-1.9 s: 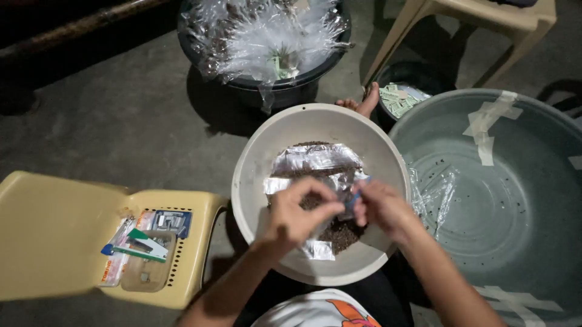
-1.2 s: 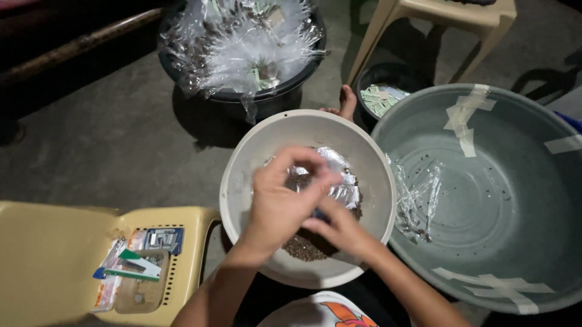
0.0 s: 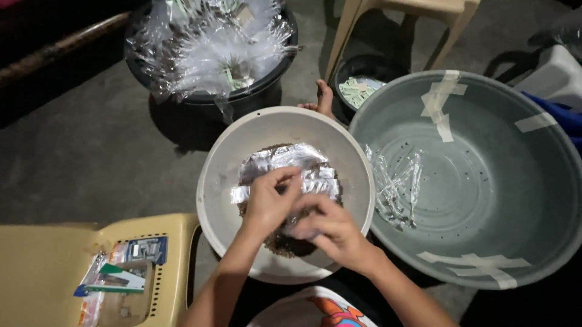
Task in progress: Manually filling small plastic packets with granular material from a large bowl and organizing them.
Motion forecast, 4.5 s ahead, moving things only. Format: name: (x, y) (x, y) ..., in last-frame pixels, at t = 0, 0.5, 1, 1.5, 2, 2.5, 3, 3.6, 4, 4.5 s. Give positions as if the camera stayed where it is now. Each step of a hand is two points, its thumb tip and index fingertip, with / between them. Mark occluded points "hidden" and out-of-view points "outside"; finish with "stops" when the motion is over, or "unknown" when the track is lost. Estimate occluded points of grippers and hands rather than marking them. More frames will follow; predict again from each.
small blue plastic spoon: hidden hidden hidden (424, 186) (399, 186) (349, 201) (304, 213) hidden hidden hidden
clear plastic packet: (296, 207) (311, 187) (320, 191) (382, 168) hidden hidden hidden hidden hidden hidden
clear plastic packet: hidden hidden hidden (285, 188) (279, 186) (304, 194) (279, 218) (308, 193) (345, 167) (321, 188)
left hand: (298, 183)/(300, 173) (308, 182)/(308, 179) (332, 210)/(327, 195) (347, 173)/(337, 187) (324, 182)/(329, 176) (316, 183)/(325, 178) (295, 196)/(280, 189) (318, 175)/(305, 162) (315, 197)/(323, 201) (305, 196)/(319, 188)
right hand: (310, 238)/(295, 235) (315, 194)/(319, 196) (332, 187)/(330, 173) (411, 184)/(414, 185) (416, 166)/(395, 179) (304, 190)/(299, 199) (305, 194)/(306, 207) (307, 204)/(305, 195) (358, 155)/(358, 158) (337, 176)/(333, 179)

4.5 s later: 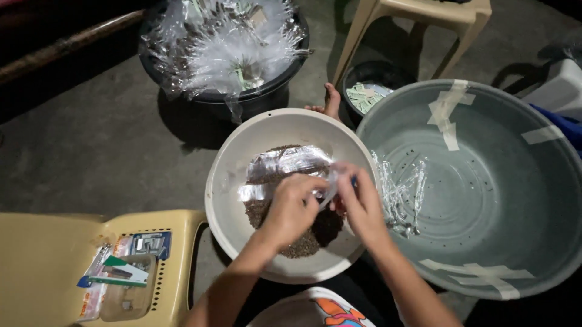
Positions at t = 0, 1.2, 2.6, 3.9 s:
clear plastic packet: (329, 189) (323, 165) hidden hidden
clear plastic packet: hidden hidden (298, 229) (306, 199)
left hand: (312, 196)/(327, 188) (302, 133)/(303, 132) (312, 215)/(300, 211) (301, 171)/(305, 167)
right hand: (345, 177)/(341, 181) (353, 211)/(356, 212) (331, 174)/(326, 188) (320, 234)/(308, 226)

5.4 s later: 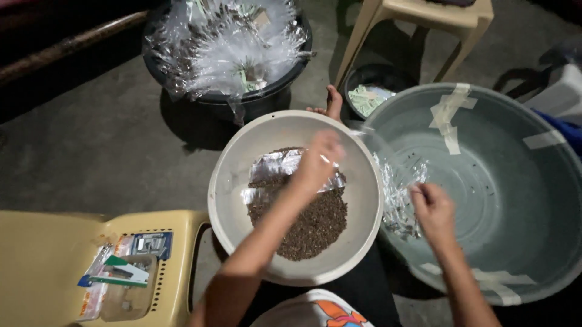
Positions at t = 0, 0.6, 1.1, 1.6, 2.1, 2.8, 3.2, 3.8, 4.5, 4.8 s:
small blue plastic spoon: hidden (336, 201) (336, 187) (357, 178) (353, 176) (349, 174) (350, 183) (348, 188) (345, 194) (334, 173)
clear plastic packet: hidden (287, 190) (286, 202) (319, 230) (335, 190) (339, 171) (330, 187) (342, 163) hidden hidden
clear plastic packet: hidden hidden hidden hidden hidden hidden hidden hidden (306, 169) (317, 184)
left hand: (340, 148)/(335, 139) (343, 176)/(343, 173) (301, 164)/(278, 154) (346, 205)/(333, 187) (360, 206)/(341, 177) (322, 194)/(338, 196) (329, 193)/(331, 191) (315, 116)/(312, 118) (331, 168)/(329, 166) (325, 185)/(313, 177)
right hand: (413, 189)/(414, 190) (350, 187)/(343, 176) (329, 188)/(329, 195) (361, 167)/(353, 174) (329, 188)/(331, 186) (346, 172)/(340, 179) (331, 184)/(335, 185) (376, 205)/(373, 203) (358, 179)/(351, 164) (325, 187)/(320, 181)

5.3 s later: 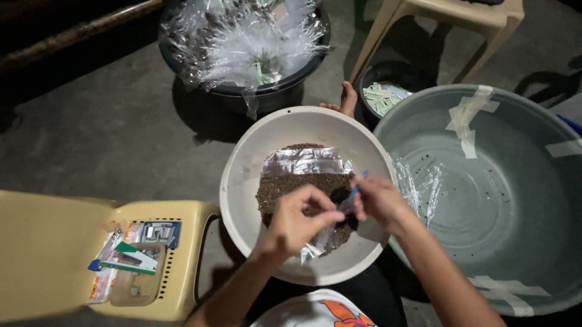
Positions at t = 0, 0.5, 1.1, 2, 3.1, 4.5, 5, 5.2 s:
clear plastic packet: (318, 237) (331, 207) (342, 175) (351, 197) (329, 177) hidden hidden hidden
clear plastic packet: hidden hidden hidden hidden hidden (331, 187) (320, 241) (323, 241)
left hand: (343, 222)/(330, 214) (360, 166)/(340, 148) (317, 165)/(318, 163) (344, 205)/(348, 213) (309, 136)/(312, 142) (342, 189)/(333, 182) (342, 223)/(329, 215) (359, 217)/(343, 196)
right hand: (359, 174)/(355, 186) (323, 218)/(325, 209) (376, 195)/(375, 195) (362, 179)/(354, 188) (344, 211)/(339, 217) (333, 193)/(328, 192) (367, 166)/(358, 178) (366, 180)/(380, 197)

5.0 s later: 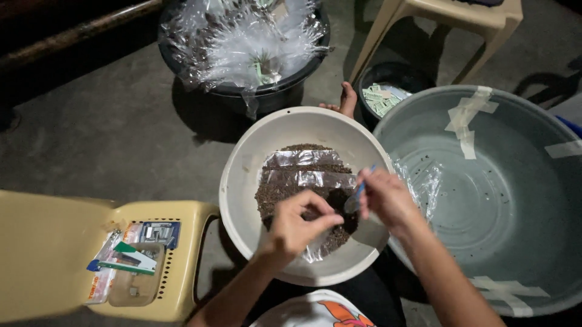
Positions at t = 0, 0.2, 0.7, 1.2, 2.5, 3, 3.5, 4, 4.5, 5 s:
small blue plastic spoon: (360, 189) (364, 190) hidden hidden (354, 219) (352, 205) (350, 192) (392, 191) (341, 183) (356, 188)
clear plastic packet: (320, 242) (323, 242) (342, 200) (319, 208) (323, 178) (433, 199) hidden hidden hidden hidden
clear plastic packet: (309, 179) (309, 179) (309, 179) (309, 179) (309, 179) (302, 183) (308, 184) (305, 187) (321, 183) (320, 235)
left hand: (343, 224)/(330, 215) (359, 218)/(344, 197) (375, 217)/(352, 160) (318, 175)/(322, 169) (309, 139)/(309, 142) (342, 200)/(346, 191) (349, 178)/(350, 171) (347, 186)/(347, 187) (333, 178)/(320, 172) (344, 216)/(334, 207)
right hand: (368, 168)/(359, 180) (366, 181)/(380, 199) (339, 201)/(334, 199) (332, 236)/(320, 230) (339, 212)/(337, 214) (443, 210)/(453, 205) (361, 181)/(353, 176) (406, 181)/(398, 175) (343, 179)/(341, 181) (363, 166)/(357, 179)

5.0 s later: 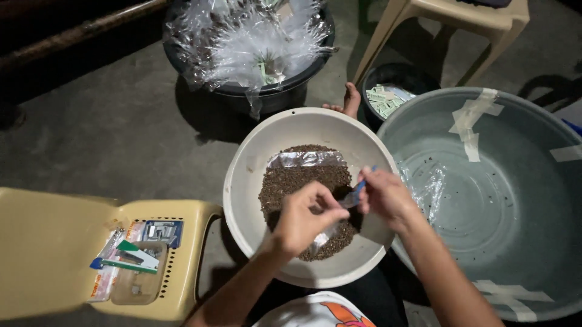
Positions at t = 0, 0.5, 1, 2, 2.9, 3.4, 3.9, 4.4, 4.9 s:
small blue plastic spoon: (360, 187) (388, 179) (424, 170) (382, 190) (404, 200) (415, 206) (345, 188) (369, 182) (394, 171)
clear plastic packet: (325, 234) (334, 212) (371, 179) (354, 186) (385, 156) hidden hidden hidden hidden
clear plastic packet: (306, 160) (306, 160) (306, 160) (306, 160) (306, 160) (292, 174) (328, 195) (333, 245) (344, 243)
left hand: (349, 216)/(339, 207) (356, 179)/(343, 167) (341, 186)/(344, 198) (345, 189)/(341, 174) (352, 130)/(350, 123) (343, 197)/(343, 196) (332, 164)/(317, 155) (358, 223)/(346, 205) (353, 197)/(348, 183)
right hand: (368, 166)/(361, 179) (361, 195)/(351, 190) (407, 159)/(400, 168) (364, 186)/(364, 185) (412, 194)/(411, 196) (446, 185)/(420, 195) (346, 182)/(346, 187) (378, 163)/(369, 172) (387, 165)/(374, 168)

